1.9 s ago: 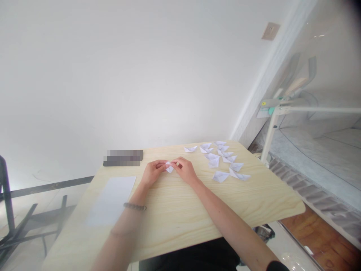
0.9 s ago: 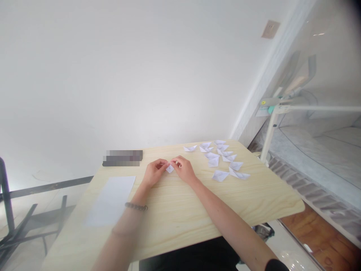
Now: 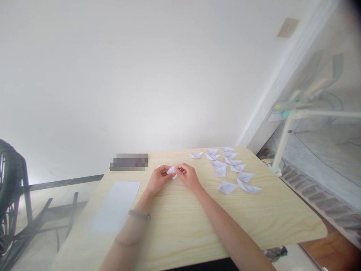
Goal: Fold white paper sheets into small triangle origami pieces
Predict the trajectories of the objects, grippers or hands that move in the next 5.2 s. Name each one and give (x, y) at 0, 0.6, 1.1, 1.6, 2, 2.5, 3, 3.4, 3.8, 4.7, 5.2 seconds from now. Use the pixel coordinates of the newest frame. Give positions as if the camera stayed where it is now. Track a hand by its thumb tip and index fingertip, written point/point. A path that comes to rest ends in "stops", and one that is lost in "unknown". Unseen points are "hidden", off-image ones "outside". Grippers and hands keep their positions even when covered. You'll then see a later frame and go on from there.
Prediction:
left hand: (176, 174)/(174, 171) (175, 171)/(175, 170) (173, 170)/(175, 170) (174, 171)/(176, 171) (172, 169)/(173, 170) (173, 170)/(174, 171) (175, 176)/(174, 174) (176, 178)/(175, 175) (176, 179)/(176, 178) (174, 170)/(176, 168) (174, 172)/(175, 172)
right hand: (177, 170)/(176, 170) (177, 169)/(175, 170) (178, 167)/(176, 171) (177, 170)/(176, 173) (176, 169)/(176, 173) (177, 169)/(176, 174) (178, 168)/(177, 171) (177, 170)/(176, 171) (177, 171)/(175, 175) (179, 170)/(180, 178) (181, 168)/(180, 175)

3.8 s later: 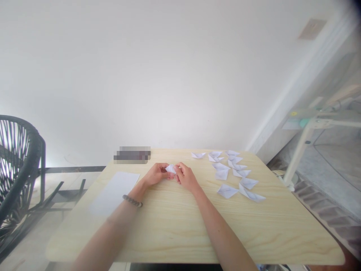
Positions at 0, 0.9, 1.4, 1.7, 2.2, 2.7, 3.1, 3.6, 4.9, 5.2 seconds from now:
folded white paper boat: (170, 169) (172, 169) (173, 167) (174, 165) (174, 165) (177, 171) stops
left hand: (174, 175)/(174, 175) (173, 166)/(175, 165) (173, 168)/(174, 169) (174, 170)/(175, 167) (174, 167)/(176, 166) (176, 169)/(178, 171) (176, 170)/(176, 172) (177, 171)/(176, 169) (176, 168)/(175, 168) (175, 168)/(174, 167)

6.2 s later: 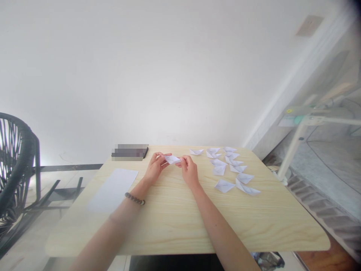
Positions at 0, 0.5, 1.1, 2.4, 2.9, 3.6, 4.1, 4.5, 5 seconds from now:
left hand: (165, 156)/(165, 156) (172, 169)/(174, 165) (170, 165)/(170, 164) (171, 165)/(172, 160) (172, 165)/(175, 163) (172, 164)/(174, 164) (171, 164)/(174, 165) (170, 163)/(172, 163) (168, 163)/(168, 167)
right hand: (183, 159)/(180, 160) (184, 159)/(181, 160) (176, 165)/(176, 163) (180, 162)/(182, 161) (181, 160)/(178, 162) (177, 163)/(175, 162) (177, 164)/(175, 165) (179, 162)/(176, 163) (180, 161)/(178, 162)

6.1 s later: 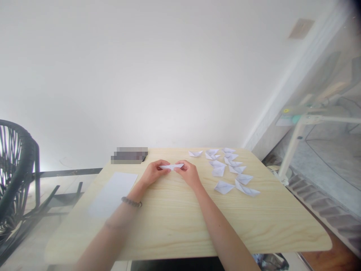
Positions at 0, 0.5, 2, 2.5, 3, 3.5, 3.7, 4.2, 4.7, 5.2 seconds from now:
left hand: (170, 171)/(170, 166) (171, 169)/(172, 169) (171, 169)/(172, 169) (170, 170)/(173, 169) (171, 170)/(172, 169) (171, 169)/(171, 165) (170, 167)/(170, 167) (171, 168)/(171, 179) stops
right hand: (176, 169)/(176, 164) (176, 169)/(175, 168) (175, 169)/(174, 168) (177, 167)/(177, 165) (174, 170)/(175, 169) (177, 166)/(176, 168) (175, 168)/(174, 174) (177, 167)/(176, 176) (179, 165)/(179, 177) (182, 162)/(182, 176)

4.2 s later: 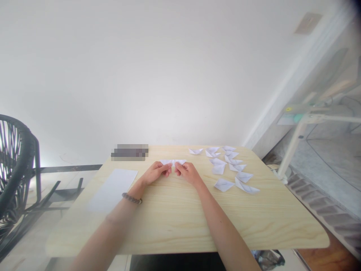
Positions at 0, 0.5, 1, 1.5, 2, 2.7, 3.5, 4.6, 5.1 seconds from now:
left hand: (171, 165)/(170, 176) (171, 164)/(168, 176) (171, 163)/(170, 174) (167, 160)/(165, 174) (172, 165)/(169, 175) (171, 165)/(170, 175) (167, 159)/(168, 159) (169, 163)/(170, 159) (171, 165)/(173, 164)
right hand: (177, 164)/(176, 173) (179, 162)/(178, 174) (183, 159)/(182, 173) (183, 159)/(181, 170) (183, 159)/(182, 170) (175, 168)/(175, 174) (178, 162)/(177, 162) (180, 163)/(178, 165) (179, 167)/(177, 163)

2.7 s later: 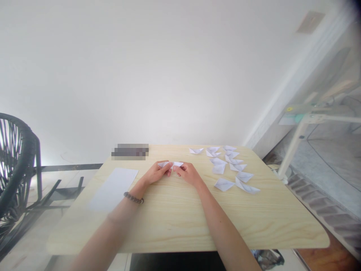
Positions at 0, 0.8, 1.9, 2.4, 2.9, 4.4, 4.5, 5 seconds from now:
left hand: (172, 164)/(171, 174) (168, 158)/(168, 158) (170, 162)/(170, 159) (172, 164)/(173, 164) (170, 165)/(171, 164) (172, 169)/(174, 169) (172, 169)/(174, 168) (170, 166)/(171, 165)
right hand: (175, 168)/(175, 173) (179, 162)/(177, 161) (180, 163)/(179, 164) (179, 167)/(177, 163) (180, 167)/(177, 164) (176, 170)/(175, 168) (176, 170)/(175, 168) (176, 166)/(177, 162)

